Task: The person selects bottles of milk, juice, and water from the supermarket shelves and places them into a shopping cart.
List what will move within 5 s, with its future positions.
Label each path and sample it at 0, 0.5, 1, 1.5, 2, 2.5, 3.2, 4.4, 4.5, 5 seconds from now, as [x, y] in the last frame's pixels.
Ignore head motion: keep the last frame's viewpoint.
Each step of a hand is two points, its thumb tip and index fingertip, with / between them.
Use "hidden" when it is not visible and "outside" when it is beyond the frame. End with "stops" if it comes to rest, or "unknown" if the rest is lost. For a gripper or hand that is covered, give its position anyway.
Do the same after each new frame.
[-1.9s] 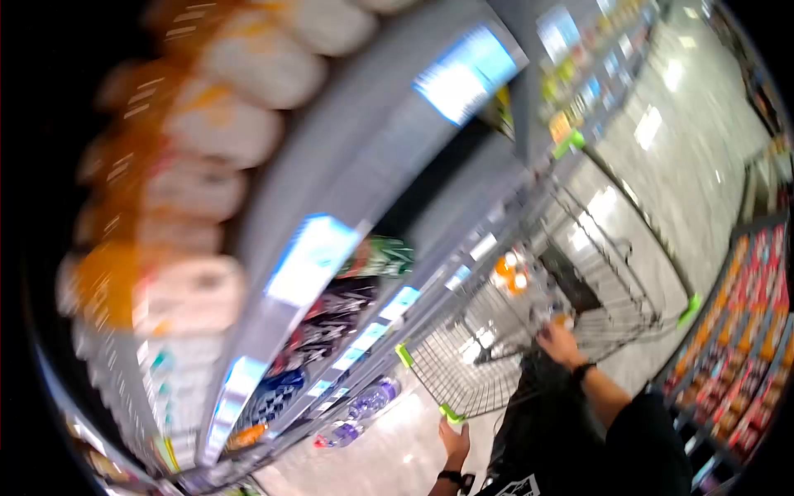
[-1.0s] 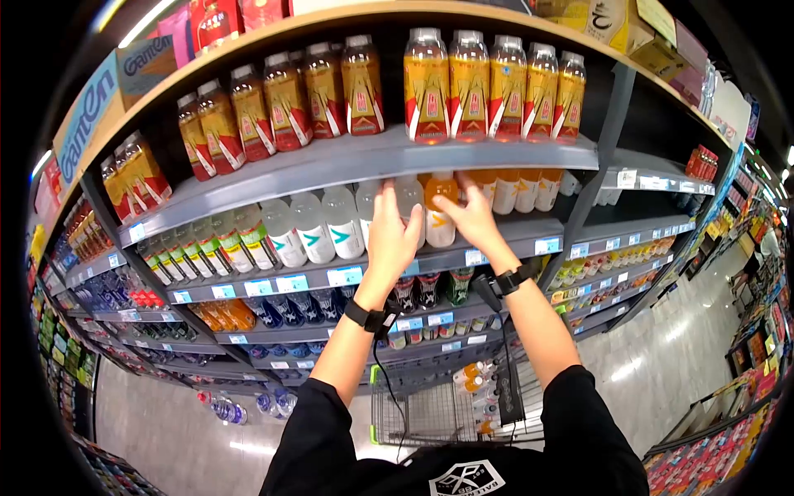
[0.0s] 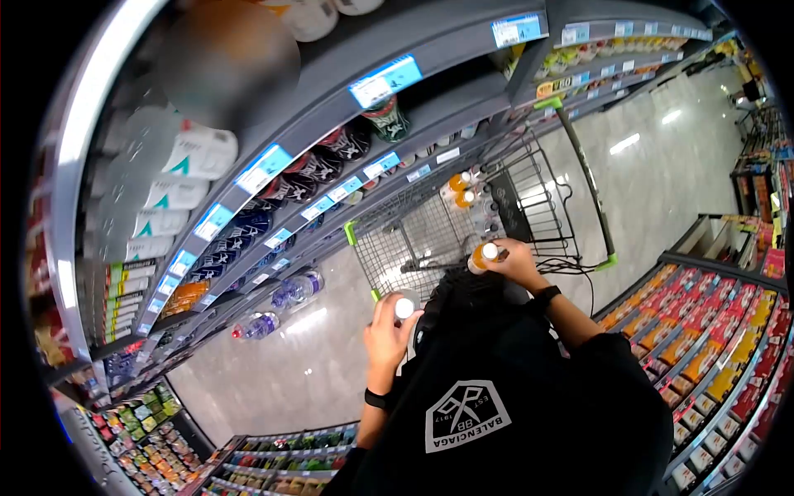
orange drink bottle with white label: [483, 257] [475, 214] stops
cloudy white bottle with teal V: [402, 309] [416, 301] [441, 308] [453, 266] [479, 231] stops
cloudy white bottle with teal V: [184, 149] [184, 149] [184, 149] [184, 149] [184, 149] [184, 149] [184, 149] [309, 272] [359, 305] [476, 281]
cloudy white bottle with teal V: [161, 191] [161, 191] [161, 191] [161, 191] [161, 191] [161, 191] [161, 191] [247, 347] [299, 349] [379, 344]
left hand: [422, 309]/[400, 295] [420, 324]/[414, 312] [441, 326]/[437, 313] [461, 276]/[455, 258] [430, 309]/[422, 297] [387, 331]/[382, 317] [238, 281]/[215, 266] [253, 384]/[209, 373] [300, 377]/[273, 355] [387, 353]/[378, 333]
right hand: [484, 259]/[493, 244] [474, 213]/[485, 214] [466, 223]/[467, 218] [459, 273]/[451, 251] [474, 229]/[487, 225] [460, 246]/[458, 243] [321, 224]/[324, 186] [265, 276]/[277, 241] [322, 302]/[343, 281] [466, 276]/[483, 263]

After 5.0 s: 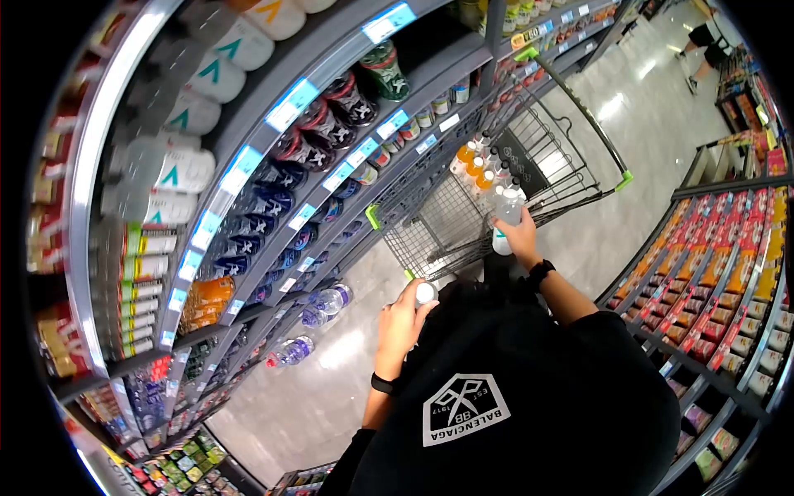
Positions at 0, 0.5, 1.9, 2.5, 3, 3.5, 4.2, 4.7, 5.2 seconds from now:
cloudy white bottle with teal V: [424, 294] [455, 269] [467, 169] [452, 169] stops
left hand: [435, 300]/[421, 282] [463, 266]/[452, 254] [432, 293]/[424, 287] [436, 284]/[432, 280] [420, 269]/[419, 261] [419, 286]/[416, 276] [434, 294]/[430, 271] [431, 280]/[426, 266] [428, 279]/[422, 266]
right hand: [496, 217]/[508, 202] [495, 207]/[509, 205] [460, 166]/[474, 161] [467, 197]/[469, 197] [521, 232]/[523, 228] [517, 253]/[517, 250] [527, 251]/[527, 247] [531, 256]/[530, 252] [525, 250]/[523, 249]

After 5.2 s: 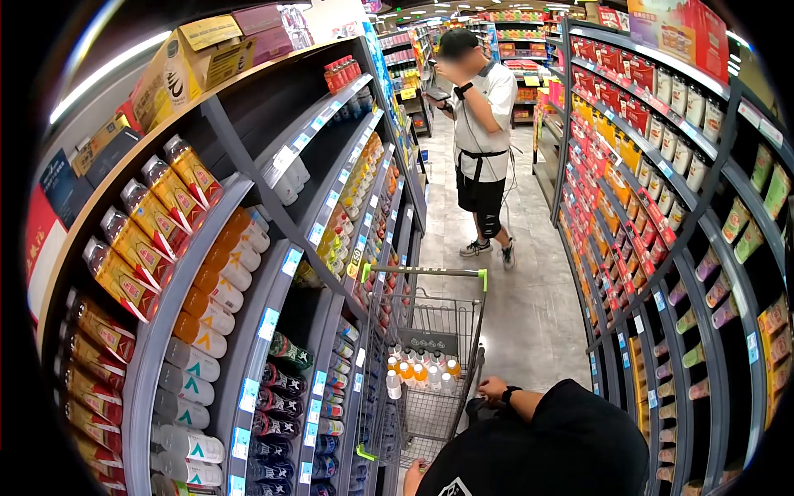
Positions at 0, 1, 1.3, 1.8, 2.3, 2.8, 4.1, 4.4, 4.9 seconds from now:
cloudy white bottle with teal V: [190, 444] [190, 444] [190, 444] [190, 444] [190, 444] [190, 444] [190, 444] [190, 444] [205, 437]
left hand: [432, 461]/[423, 457] [434, 460]/[425, 456] [435, 459]/[426, 454] [437, 460]/[429, 456] [440, 460]/[432, 455] [442, 460]/[434, 456] [186, 459]/[165, 473] [195, 461]/[174, 469] [198, 462]/[177, 467]
right hand: [476, 386]/[476, 386] [483, 385]/[482, 384] [484, 384]/[484, 384] [485, 386]/[485, 385] [487, 385]/[486, 384] [489, 386]/[488, 386] [290, 412]/[277, 400] [190, 459]/[163, 425] [201, 457]/[187, 434]

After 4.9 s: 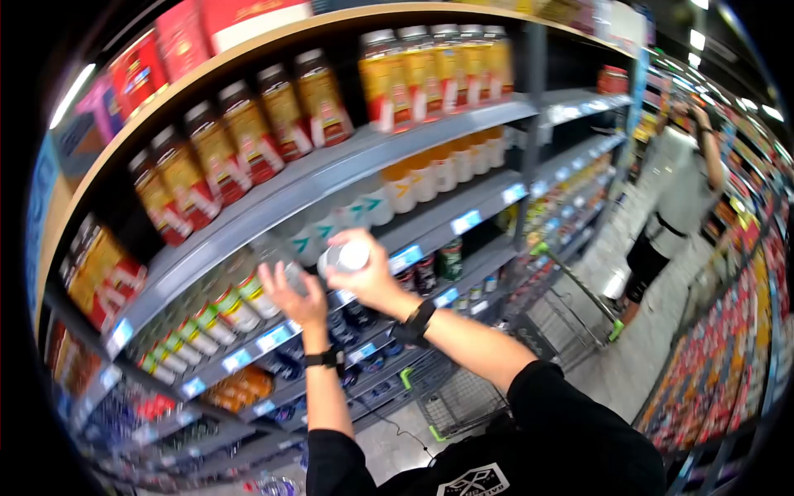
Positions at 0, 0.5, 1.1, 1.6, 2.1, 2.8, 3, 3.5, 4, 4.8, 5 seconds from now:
cloudy white bottle with teal V: [344, 258] [486, 387] [527, 382] [524, 362] [487, 358] stops
cloudy white bottle with teal V: [280, 267] [280, 262] [333, 273] [479, 380] [485, 389] [484, 385] [490, 378] [494, 365] stops
left hand: [301, 272]/[278, 259] [294, 257]/[256, 247] [340, 272]/[321, 260] [485, 382]/[476, 364] [490, 395]/[482, 386] [491, 379]/[485, 370] [481, 384]/[472, 377] [462, 427]/[454, 424] [428, 426]/[427, 415] [302, 339]/[289, 323] [232, 302]/[207, 288]
right hand: [328, 270]/[336, 242] [478, 393]/[486, 385] [520, 382]/[528, 369] [521, 362]/[525, 350] [489, 350]/[496, 346] [494, 390]/[477, 377] [488, 380]/[485, 370] [493, 363]/[502, 361] [529, 394]/[532, 391] [487, 323]/[487, 314] [372, 298]/[371, 277]

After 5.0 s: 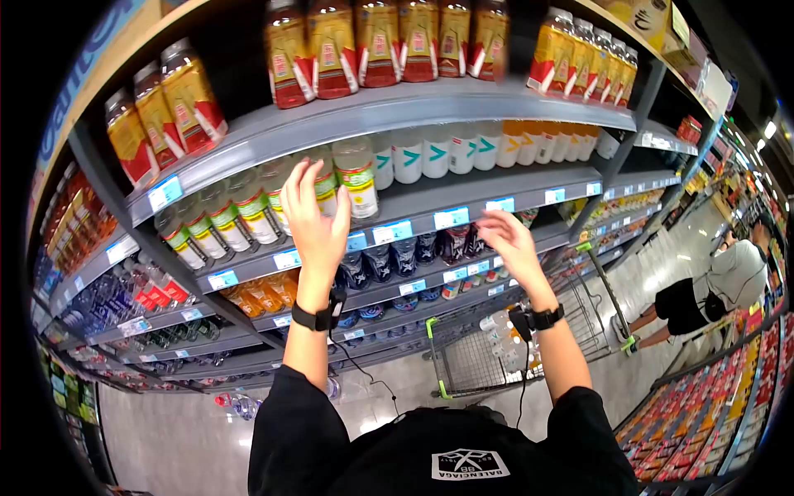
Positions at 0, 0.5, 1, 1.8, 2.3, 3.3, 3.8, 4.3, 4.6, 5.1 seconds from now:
bottle with green, yellow and white label: [356, 177] [364, 178] [516, 296] [523, 345] stops
bottle with green, yellow and white label: [323, 184] [322, 174] [430, 306] [495, 378] [503, 374] [515, 364] [524, 366] stops
bottle with green, yellow and white label: [254, 208] [254, 208] [254, 208] [254, 208] [254, 208] [254, 208] [254, 208] [254, 208] [254, 208] [235, 221]
left hand: [344, 186]/[321, 160] [350, 170]/[305, 148] [450, 324]/[435, 299] [504, 386]/[497, 369] [509, 383]/[504, 364] [489, 365]/[481, 359] [461, 385]/[453, 378] [404, 376]/[406, 365] [332, 294]/[328, 278] [252, 187]/[230, 168]
right hand: [483, 230]/[483, 210] [347, 171]/[370, 137] [534, 267]/[542, 263] [522, 341]/[529, 340] [516, 350]/[521, 344] [511, 364]/[521, 360] [518, 371]/[520, 376] [491, 367]/[488, 369] [448, 333]/[451, 326] [260, 180]/[271, 138]

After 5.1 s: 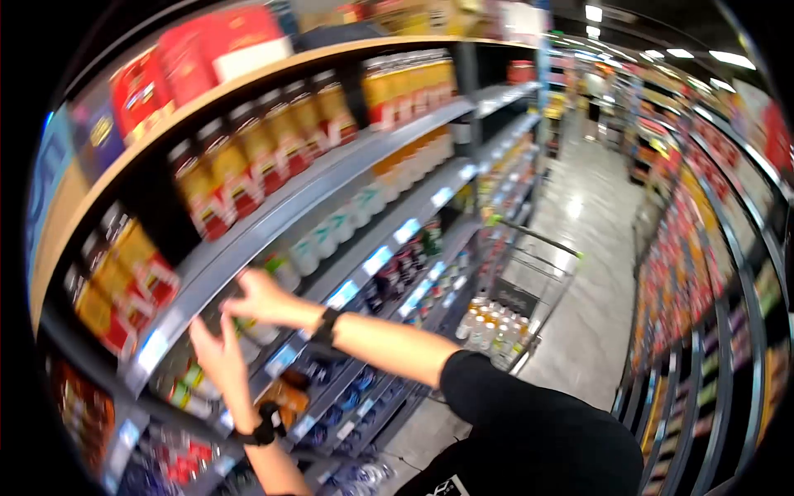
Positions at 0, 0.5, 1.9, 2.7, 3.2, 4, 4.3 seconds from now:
bottle with green, yellow and white label: [252, 320] [300, 308] [465, 326] [462, 315] [462, 315] hidden hidden
bottle with green, yellow and white label: [218, 353] [226, 334] [471, 408] [462, 357] [470, 336] hidden hidden
left hand: [222, 312]/[195, 307] [224, 313]/[195, 313] [474, 409]/[461, 405] [464, 354]/[451, 346] [467, 387]/[455, 383] [405, 432]/[398, 423] [308, 413]/[297, 405]
right hand: [227, 302]/[218, 266] [291, 325]/[301, 296] [460, 324]/[468, 322] [462, 350]/[456, 347] [465, 332]/[475, 329] [456, 385]/[455, 379] [352, 384]/[348, 374]

